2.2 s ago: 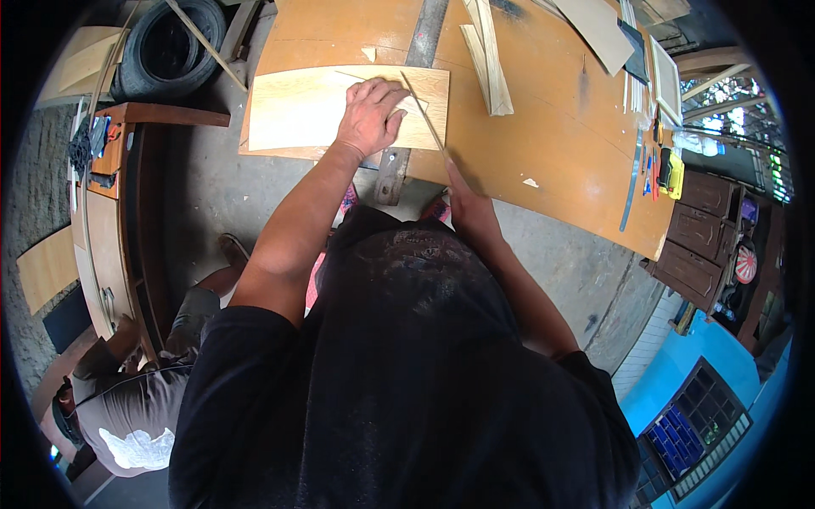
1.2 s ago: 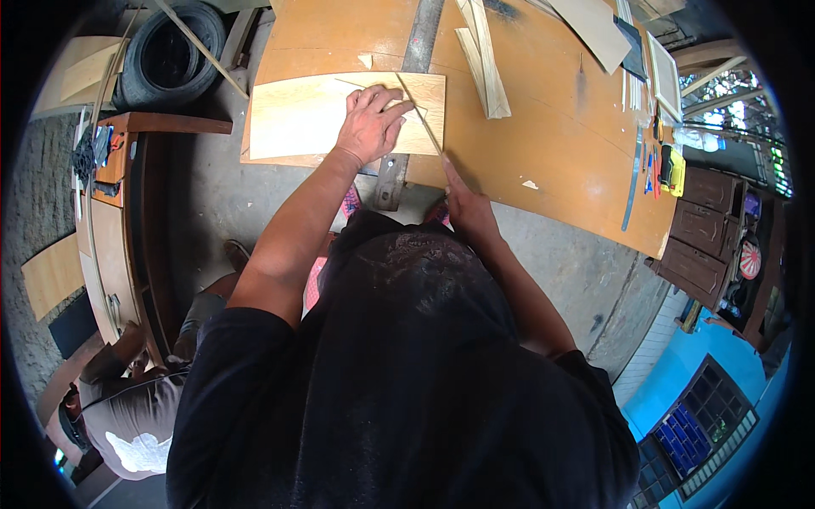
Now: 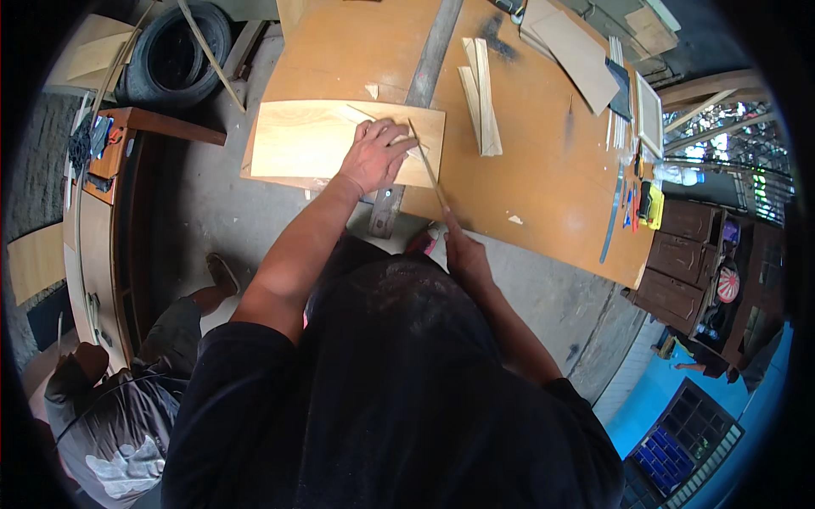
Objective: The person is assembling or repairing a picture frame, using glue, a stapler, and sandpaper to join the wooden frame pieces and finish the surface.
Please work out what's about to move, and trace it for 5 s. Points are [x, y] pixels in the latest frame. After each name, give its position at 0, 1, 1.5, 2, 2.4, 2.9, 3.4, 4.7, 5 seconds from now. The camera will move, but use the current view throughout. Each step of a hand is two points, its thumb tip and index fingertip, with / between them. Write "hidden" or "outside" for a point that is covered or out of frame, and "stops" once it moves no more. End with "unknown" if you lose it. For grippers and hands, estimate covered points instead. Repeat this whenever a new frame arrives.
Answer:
right hand: [445, 239]/[445, 208] [445, 263]/[453, 224] [442, 254]/[450, 215] [442, 255]/[448, 215] [447, 245]/[445, 215] [439, 258]/[447, 221] [438, 224]/[446, 202] [436, 230]/[442, 202] [442, 257]/[446, 225]

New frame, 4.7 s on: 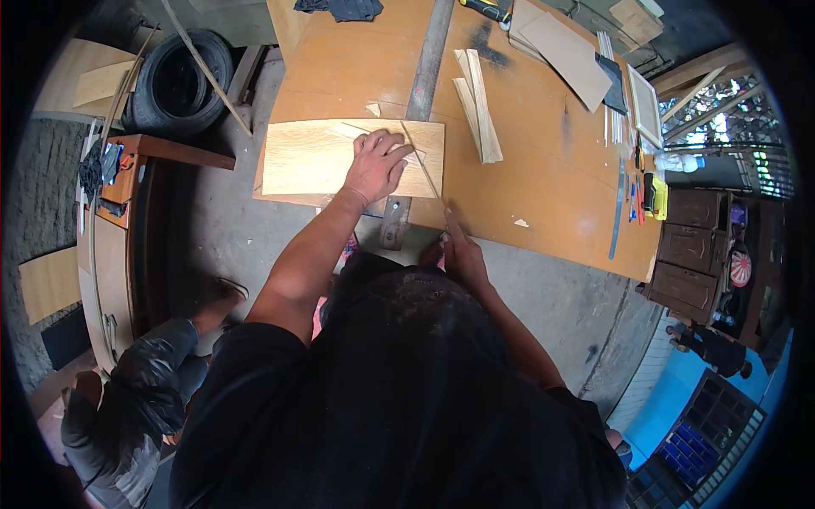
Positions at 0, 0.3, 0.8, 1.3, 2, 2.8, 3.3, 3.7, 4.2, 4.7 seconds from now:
hand saw: [434, 187] [443, 208] [436, 193] [437, 196] [424, 182] [433, 189] [437, 202] [437, 205] [440, 213] [439, 216]
left hand: [401, 163]/[411, 149] [401, 166]/[412, 149] [401, 167]/[414, 152] [399, 165]/[411, 150] [394, 151]/[393, 142] [404, 167]/[410, 151] stops
right hand: [444, 238]/[449, 211] [452, 265]/[454, 234] [449, 243]/[446, 216] [447, 249]/[447, 219] [438, 232]/[436, 204] [448, 243]/[446, 214] [448, 252]/[448, 224] [448, 257]/[446, 229] [448, 263]/[447, 237] [449, 269]/[449, 242]

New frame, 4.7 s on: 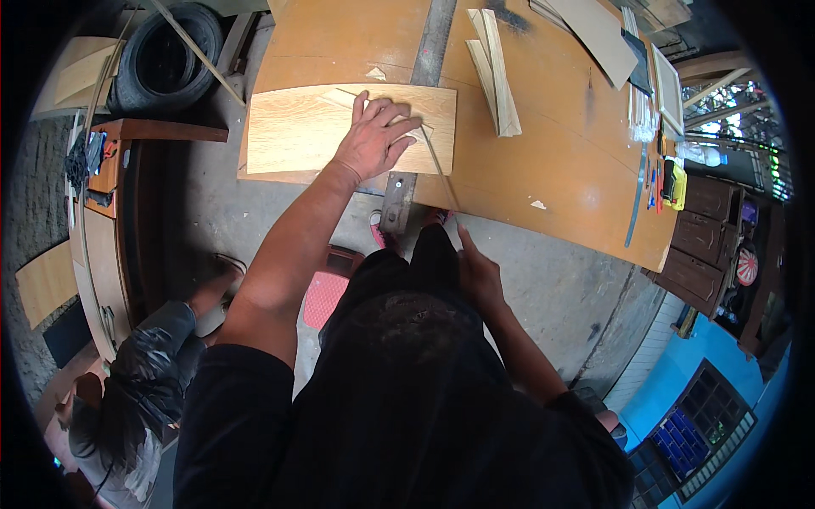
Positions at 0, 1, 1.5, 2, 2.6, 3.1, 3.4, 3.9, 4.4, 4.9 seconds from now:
hand saw: [448, 192] [446, 181] [440, 168] [449, 185] [444, 175] [437, 163] [444, 179] [448, 185] [440, 173] [472, 180]
right hand: [458, 251]/[458, 222] [457, 246]/[458, 215] [447, 224]/[449, 194] [459, 246]/[459, 219] [454, 231]/[454, 202] [450, 219]/[450, 188] [454, 241]/[456, 212] [456, 243]/[458, 214] [450, 227]/[451, 197] [466, 213]/[474, 195]

